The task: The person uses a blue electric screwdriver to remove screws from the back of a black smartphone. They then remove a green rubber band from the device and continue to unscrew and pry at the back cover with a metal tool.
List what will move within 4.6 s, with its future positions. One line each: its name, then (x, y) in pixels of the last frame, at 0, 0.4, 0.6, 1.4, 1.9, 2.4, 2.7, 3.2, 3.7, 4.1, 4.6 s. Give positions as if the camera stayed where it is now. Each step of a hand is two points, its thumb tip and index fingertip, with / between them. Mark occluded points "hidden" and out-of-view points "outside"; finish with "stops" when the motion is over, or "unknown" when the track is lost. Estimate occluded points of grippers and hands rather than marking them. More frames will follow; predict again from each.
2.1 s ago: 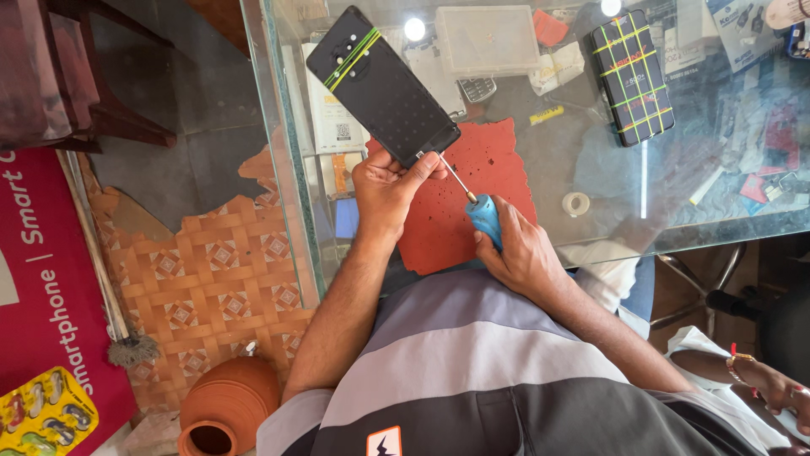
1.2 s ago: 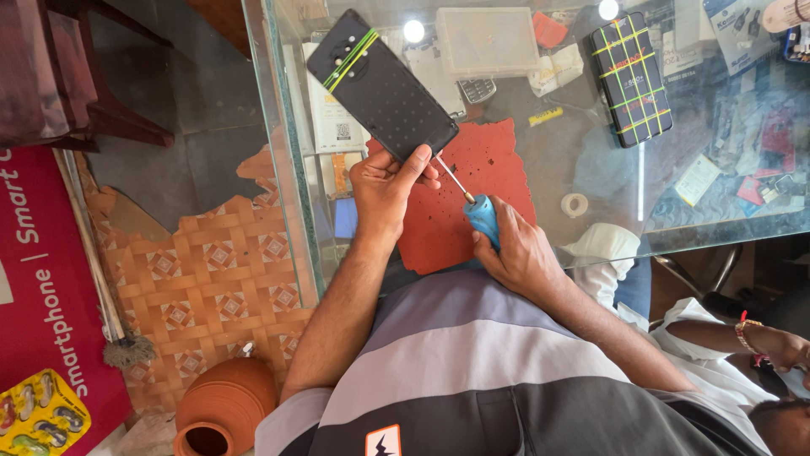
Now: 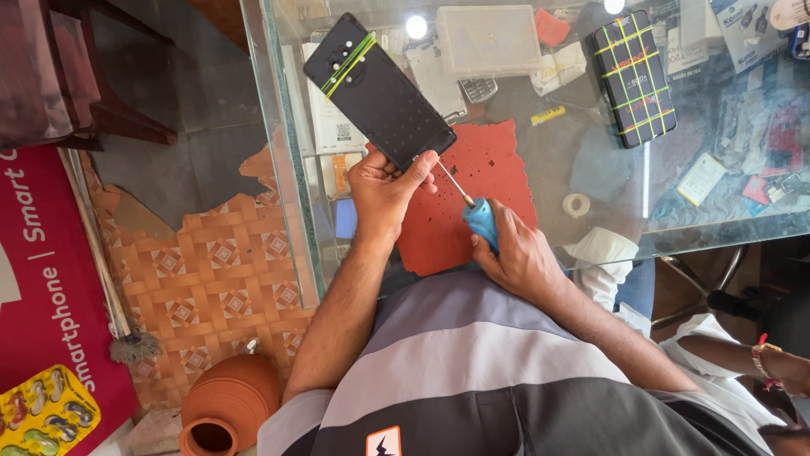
black phone back cover with green band: (380, 92) (382, 95) (382, 97) (368, 119) (366, 116) (366, 110) (375, 109) (369, 113) (368, 113) (375, 116) (375, 99)

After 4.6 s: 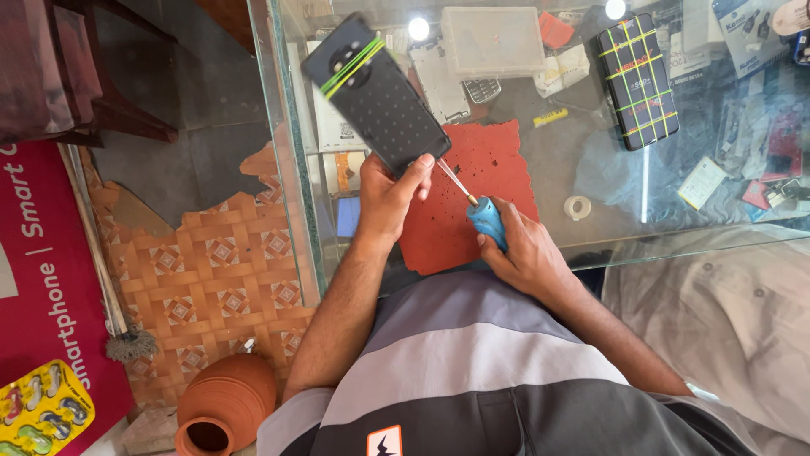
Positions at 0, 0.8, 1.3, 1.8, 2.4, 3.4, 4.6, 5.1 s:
black phone back cover with green band: (376, 98) (445, 152) (437, 150) (434, 146) (435, 135) (446, 193) (476, 189) (432, 162)
blue electric screwdriver: (489, 224) (524, 191) (538, 169) (567, 169) (567, 169) (567, 169) (567, 169) (552, 163)
left hand: (428, 156)/(424, 149) (421, 173)/(407, 176) (421, 154)/(404, 161) (402, 147)/(394, 157) (382, 141)/(363, 110) (416, 168)/(414, 136) (457, 213)/(467, 174) (413, 166)/(413, 150)
right hand: (484, 237)/(490, 199) (507, 192)/(517, 158) (524, 165)/(535, 125) (463, 157)/(490, 112) (419, 178)/(451, 113) (496, 202)/(484, 201) (522, 155)/(533, 133) (511, 155)/(559, 106)

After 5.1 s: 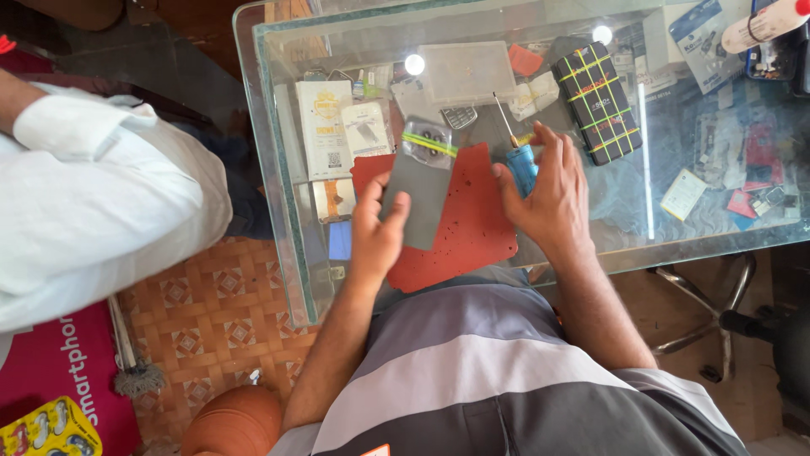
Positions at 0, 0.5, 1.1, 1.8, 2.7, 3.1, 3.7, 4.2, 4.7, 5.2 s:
black phone back cover with green band: (419, 184) (343, 164) (414, 176) (574, 169) (513, 201) (498, 223) (521, 182) (654, 113) (723, 74) (619, 113)
blue electric screwdriver: (528, 181) (530, 198) (584, 208) (767, 136) (596, 82) (557, 143) (684, 130) (779, 212) (751, 224) (754, 208)
red work mat: (435, 217) (441, 214) (504, 226) (702, 185) (773, 163) stops
black phone wrapped in a grid of rubber bands: (597, 104) (597, 104) (597, 104) (597, 104) (583, 65) (580, 117) (726, 124) stops
left hand: (401, 189)/(401, 173) (345, 186)/(365, 184) (411, 195)/(430, 212) (588, 209)/(583, 191) (543, 241)/(542, 188) (538, 269)/(515, 177) (564, 211)/(541, 155) (639, 131)/(708, 94) (696, 120)/(778, 65) (699, 144)/(680, 90)
right hand: (495, 175)/(536, 128) (518, 197)/(536, 177) (555, 215)/(571, 208) (721, 151)/(745, 132) (549, 121)/(588, 66) (517, 184)/(549, 140) (622, 149)/(617, 132) (721, 239)/(710, 191) (700, 251)/(707, 206) (704, 233)/(709, 181)

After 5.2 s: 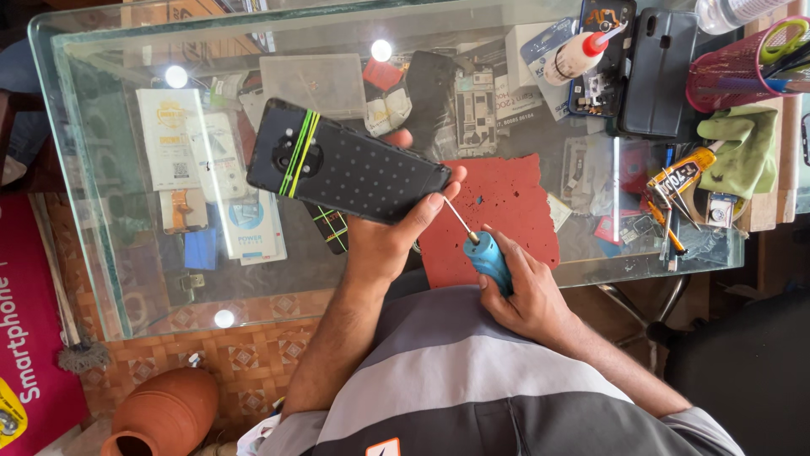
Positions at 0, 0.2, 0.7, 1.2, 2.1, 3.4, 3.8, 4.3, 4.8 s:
black phone back cover with green band: (347, 162) (355, 149) (348, 158) (351, 159) (350, 159) (362, 147) (382, 148) (431, 176) (467, 180)
blue electric screwdriver: (491, 262) (492, 258) (502, 258) (502, 259) (504, 260) (528, 236) (572, 171) (591, 178) (591, 178)
left hand: (435, 196)/(410, 140) (439, 194)/(437, 177) (442, 198)/(436, 186) (439, 199)/(433, 186) (441, 197)/(433, 187) (422, 196)/(423, 181) (436, 211)/(430, 191) (466, 225)/(471, 221) (470, 235)/(468, 210)
right hand: (484, 278)/(489, 226) (486, 274)/(493, 223) (494, 271)/(507, 225) (494, 270)/(508, 226) (497, 270)/(511, 227) (516, 247)/(528, 212) (555, 179)/(588, 143) (493, 217)/(501, 208) (501, 233)/(509, 230)

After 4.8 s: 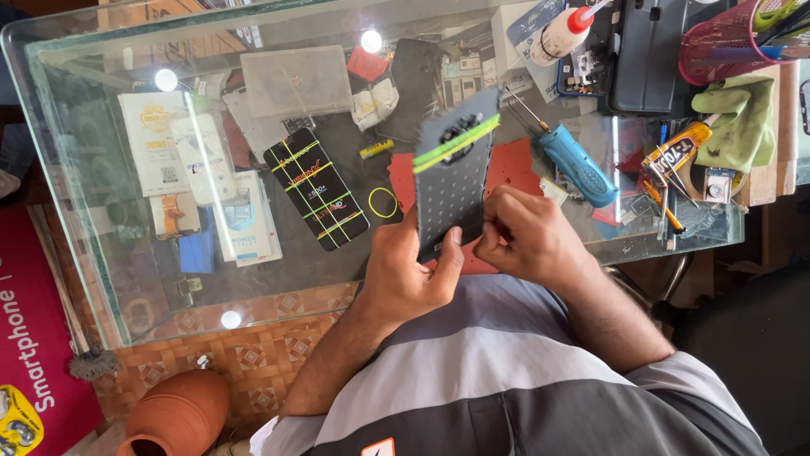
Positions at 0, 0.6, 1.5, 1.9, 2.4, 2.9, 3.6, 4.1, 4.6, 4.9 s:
black phone back cover with green band: (452, 175) (396, 160) (427, 185) (441, 194) (447, 167) (465, 159) (445, 175) (476, 172) (461, 163) (420, 159)
left hand: (456, 232)/(452, 207) (439, 231)/(429, 223) (475, 240)/(458, 228) (477, 240)/(466, 230) (440, 214)/(434, 214) (418, 204)/(414, 196) (417, 211)/(405, 211) (397, 202)/(382, 225) (413, 195)/(439, 198) (435, 187)/(427, 143)
right hand: (492, 226)/(499, 222) (533, 206)/(529, 216) (493, 238)/(491, 242) (498, 231)/(500, 242) (500, 223)/(501, 224) (500, 220)/(503, 220) (486, 229)/(496, 231) (521, 213)/(527, 218) (501, 214)/(504, 215) (517, 182)/(534, 159)

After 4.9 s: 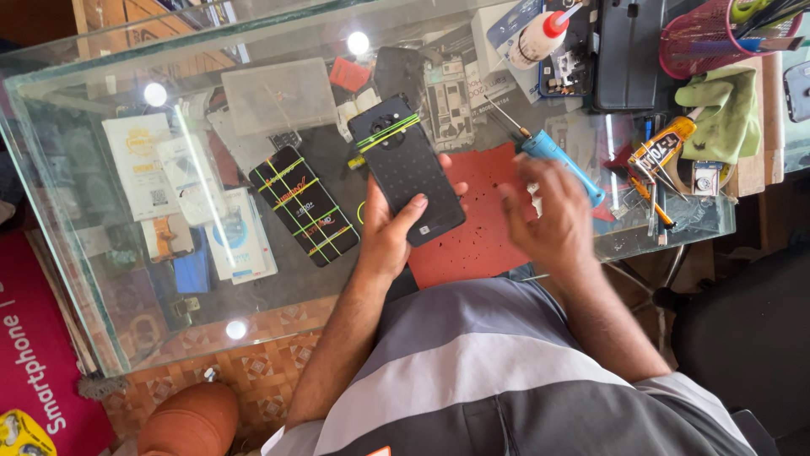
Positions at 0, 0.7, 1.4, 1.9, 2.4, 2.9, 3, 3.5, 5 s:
black phone back cover with green band: (406, 170) (373, 154) (359, 139) (350, 126) (337, 132) (332, 130) (314, 135) (314, 139) (385, 168)
blue electric screwdriver: (562, 167) (521, 185) (483, 216) (478, 236) (466, 255) (477, 243) (480, 241) (473, 244) (500, 233)
left hand: (423, 197)/(413, 153) (380, 180)/(394, 148) (306, 175)/(386, 134) (295, 173)/(386, 125) (349, 178)/(386, 132) (414, 181)/(388, 139) (409, 180)/(386, 146) (416, 186)/(379, 147) (401, 189)/(400, 165)
right hand: (504, 186)/(519, 163) (527, 220)/(504, 174) (495, 247)/(469, 204) (486, 239)/(463, 223) (467, 270)/(466, 235) (477, 259)/(482, 218) (478, 258)/(486, 219) (472, 260)/(476, 221) (518, 209)/(473, 217)

